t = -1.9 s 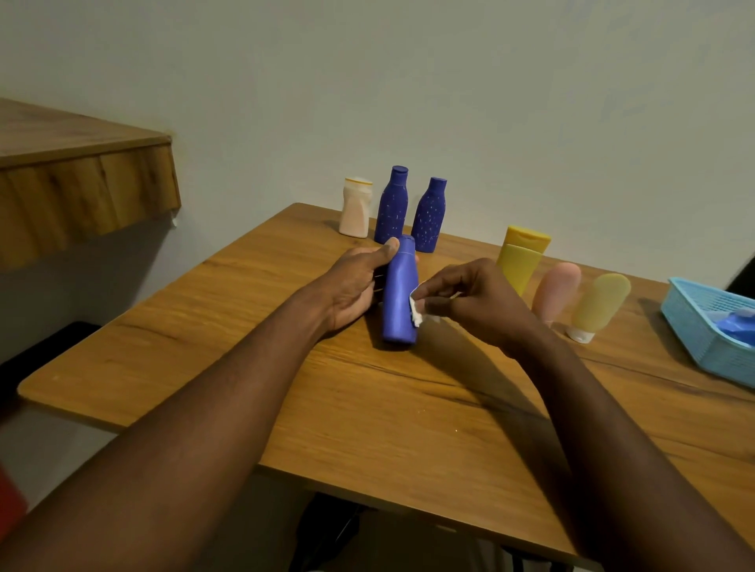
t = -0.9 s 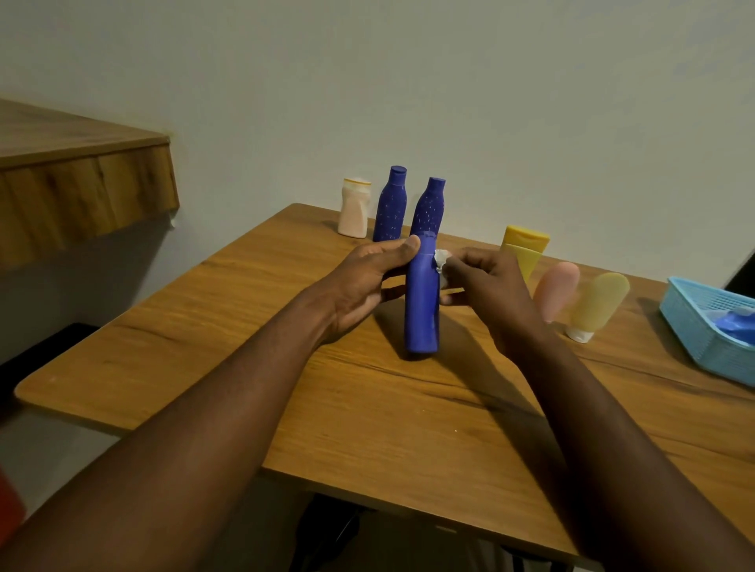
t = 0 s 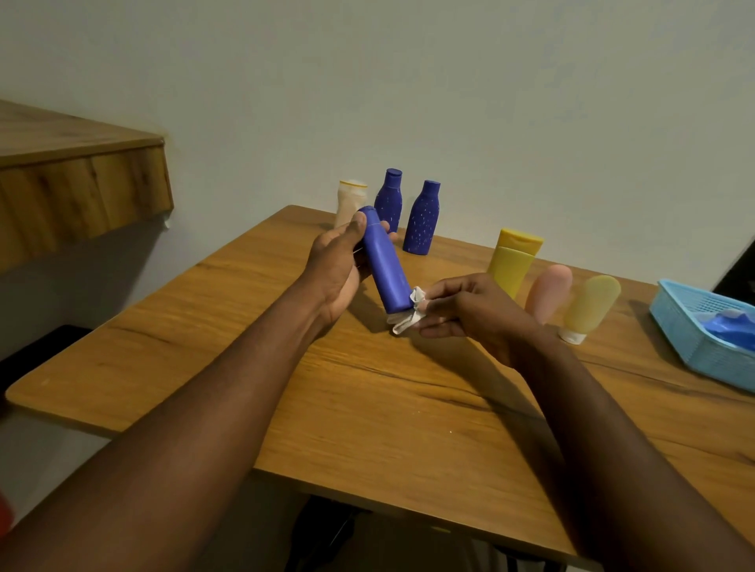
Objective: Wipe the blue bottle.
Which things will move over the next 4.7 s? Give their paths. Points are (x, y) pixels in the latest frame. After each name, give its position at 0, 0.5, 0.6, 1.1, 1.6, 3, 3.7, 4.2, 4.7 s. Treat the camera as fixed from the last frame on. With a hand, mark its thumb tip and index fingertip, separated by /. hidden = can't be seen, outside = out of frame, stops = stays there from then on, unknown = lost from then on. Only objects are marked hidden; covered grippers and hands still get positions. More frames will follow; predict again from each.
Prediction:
blue plastic bottle: (386, 264) (371, 258) (368, 257) (382, 264) (406, 285) (384, 271) (399, 285) (408, 287) (392, 281)
crumpled white wipe: (412, 310) (392, 301) (386, 302) (414, 297) (414, 261) (408, 305) (412, 285) (421, 248) (408, 311)
left hand: (364, 220)/(374, 221) (347, 219)/(355, 221) (345, 219)/(351, 221) (356, 226)/(360, 226) (390, 238)/(405, 238) (368, 228)/(376, 226) (394, 234)/(403, 236) (414, 239)/(411, 223) (411, 230)/(387, 227)
right hand: (425, 309)/(416, 305) (406, 309)/(404, 299) (401, 312)/(403, 297) (420, 300)/(428, 283) (420, 264)/(415, 253) (409, 293)/(405, 295) (410, 281)/(414, 280) (421, 253)/(427, 253) (406, 324)/(412, 314)

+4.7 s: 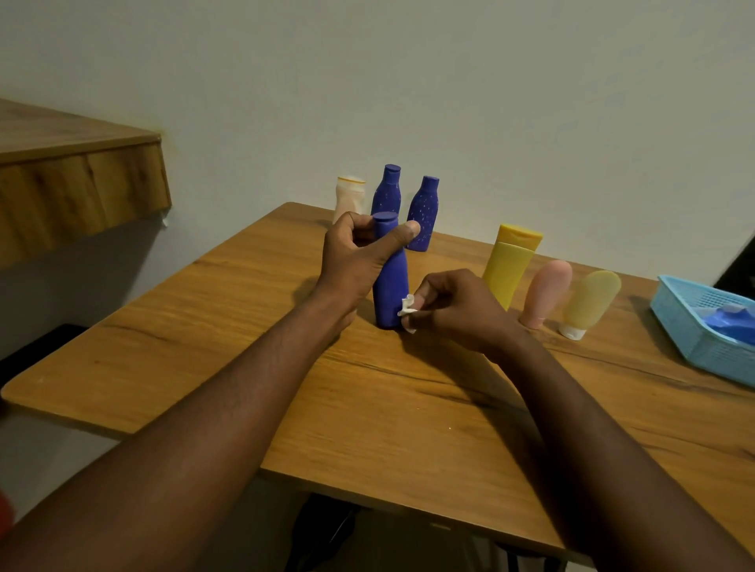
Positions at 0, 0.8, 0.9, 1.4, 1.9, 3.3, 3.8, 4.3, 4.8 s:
blue plastic bottle: (390, 277) (398, 263) (397, 263) (400, 279) (403, 278) (398, 277) (409, 277) (450, 259) (460, 267)
crumpled white wipe: (407, 308) (380, 298) (380, 297) (423, 239) (435, 244) (418, 285) (445, 263) (479, 224) (492, 231)
left hand: (410, 226)/(385, 223) (405, 215)/(403, 223) (402, 215)/(404, 226) (412, 220)/(422, 224) (416, 224)/(426, 229) (407, 217)/(417, 225) (420, 218)/(435, 218) (460, 202)/(469, 203) (470, 210)/(484, 217)
right hand: (405, 321)/(411, 310) (387, 307)/(387, 296) (386, 305)/(387, 297) (429, 244)/(425, 241) (437, 245)/(425, 248) (423, 281)/(428, 285) (451, 240)/(437, 237) (491, 217)/(471, 202) (504, 225)/(482, 213)

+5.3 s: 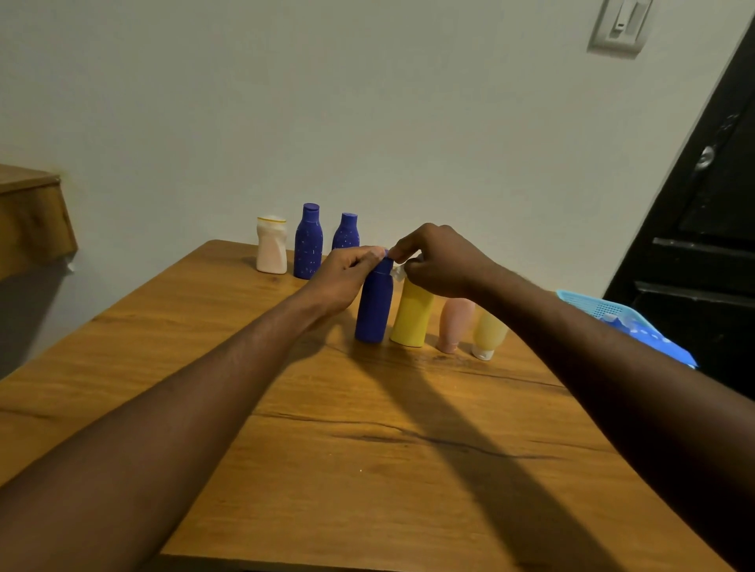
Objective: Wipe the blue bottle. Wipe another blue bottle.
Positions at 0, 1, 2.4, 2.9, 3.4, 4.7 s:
blue plastic bottle: (375, 303) (375, 298) (376, 288) stops
blue plastic bottle: (346, 233) (346, 233) (346, 233) (346, 233) (343, 250) (341, 356)
crumpled white wipe: (400, 271) (400, 274) (410, 252) (378, 191) (373, 216) (350, 295)
left hand: (379, 251)/(390, 256) (374, 241)/(384, 264) (375, 266)/(372, 237) (353, 197)/(355, 175) (357, 215)/(355, 202) (351, 281)/(357, 300)
right hand: (409, 264)/(391, 250) (409, 267)/(393, 251) (418, 247)/(401, 227) (384, 186)/(382, 168) (378, 206)/(377, 205) (356, 314)/(353, 290)

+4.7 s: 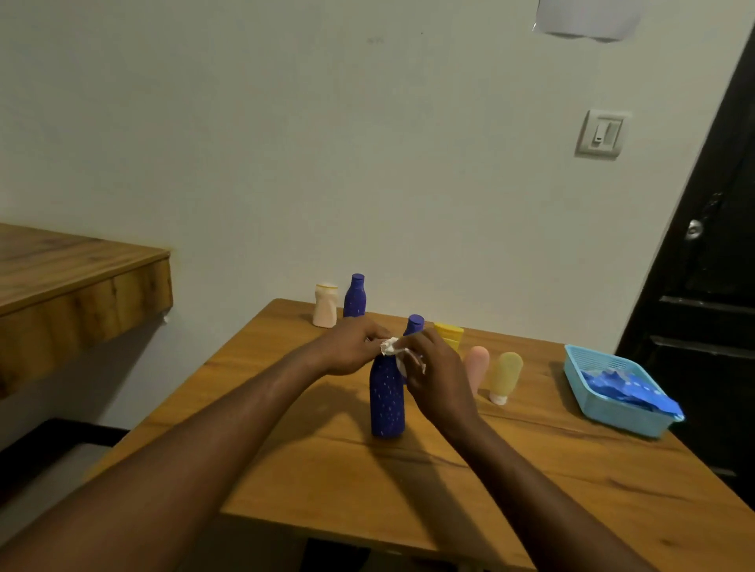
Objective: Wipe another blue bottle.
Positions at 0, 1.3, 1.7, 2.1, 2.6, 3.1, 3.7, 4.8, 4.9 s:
blue plastic bottle: (387, 395) (396, 422) (403, 436) (408, 420) (407, 426) (409, 417) (413, 417) (411, 436) (411, 406)
crumpled white wipe: (394, 351) (394, 431) (394, 393) (395, 460) (400, 486) (394, 456) (396, 461) (407, 405) (397, 419)
left hand: (395, 342)/(398, 355) (398, 366)/(393, 384) (411, 363)/(405, 388) (413, 364)/(412, 385) (412, 364)/(413, 384) (417, 366)/(420, 384) (423, 368)/(426, 379) (424, 366)/(423, 385) (424, 366)/(423, 386)
right hand: (398, 365)/(396, 348) (405, 456)/(397, 430) (407, 422)/(399, 395) (401, 488)/(394, 464) (402, 503)/(395, 494) (396, 479)/(393, 462) (390, 482)/(396, 466) (414, 425)/(413, 410) (399, 445)/(399, 422)

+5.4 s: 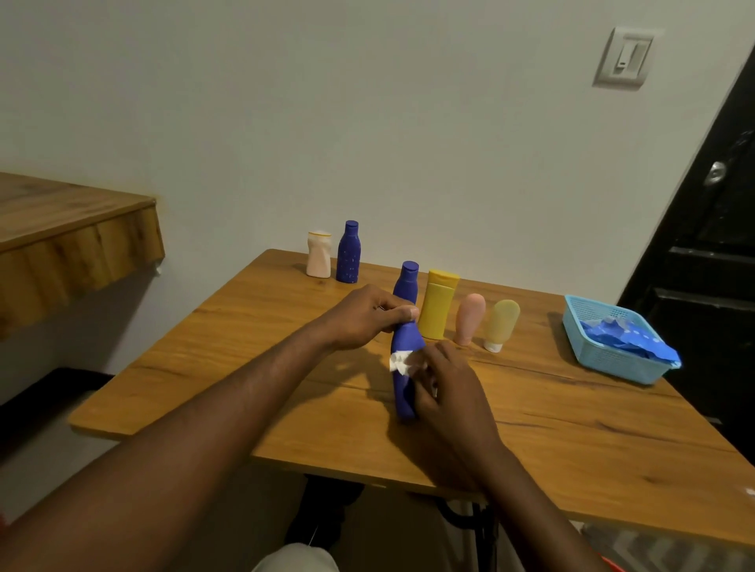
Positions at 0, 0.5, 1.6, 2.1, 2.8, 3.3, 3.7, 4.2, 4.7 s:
crumpled white wipe: (402, 362) (427, 374) (412, 364) (411, 359) (393, 390) (384, 403) (396, 399) (415, 374) (404, 393)
left hand: (415, 307)/(419, 318) (425, 312)/(432, 311) (411, 329)/(420, 306) (408, 331)/(416, 309) (413, 333)/(419, 315) (414, 333)/(418, 313) (413, 332)/(418, 312) (412, 334)/(417, 313) (418, 337)/(417, 311)
right hand: (413, 379)/(410, 367) (428, 377)/(428, 379) (420, 355)/(415, 349) (419, 344)/(412, 331) (398, 391)/(393, 392) (373, 421)/(376, 404) (401, 413)/(387, 407) (423, 377)/(409, 371) (410, 389)/(403, 379)

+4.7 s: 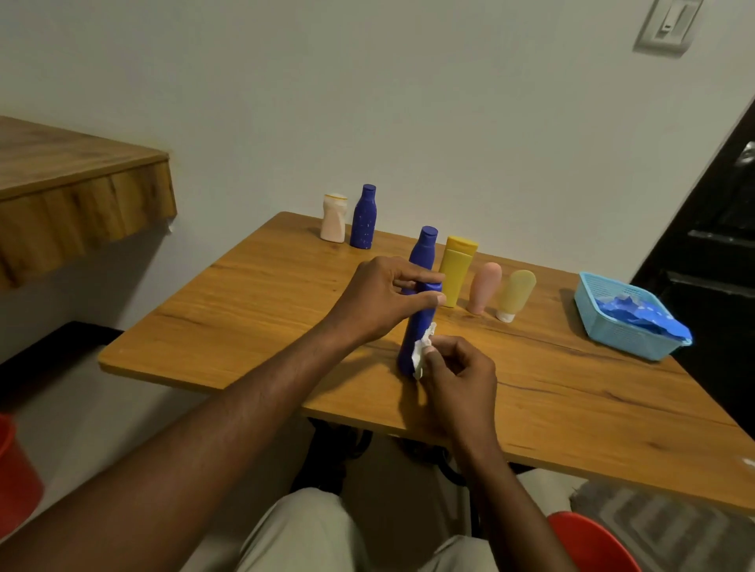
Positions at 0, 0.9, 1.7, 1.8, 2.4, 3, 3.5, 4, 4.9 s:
crumpled white wipe: (422, 350) (430, 335) (426, 330) (432, 321) (418, 337) (429, 338) (427, 335) (436, 307) (435, 304)
left hand: (440, 296)/(440, 271) (437, 294)/(438, 270) (440, 294)/(444, 272) (443, 294)/(444, 274) (430, 291)/(440, 270) (428, 291)/(437, 272) (428, 291)/(438, 271) (425, 289)/(438, 271) (424, 286)/(438, 265)
right hand: (429, 347)/(422, 337) (440, 323)/(415, 320) (428, 337)/(423, 307) (436, 322)/(436, 291) (433, 325)/(434, 299) (438, 332)/(427, 318) (432, 330)/(428, 318) (440, 304)/(437, 294) (440, 304)/(444, 296)

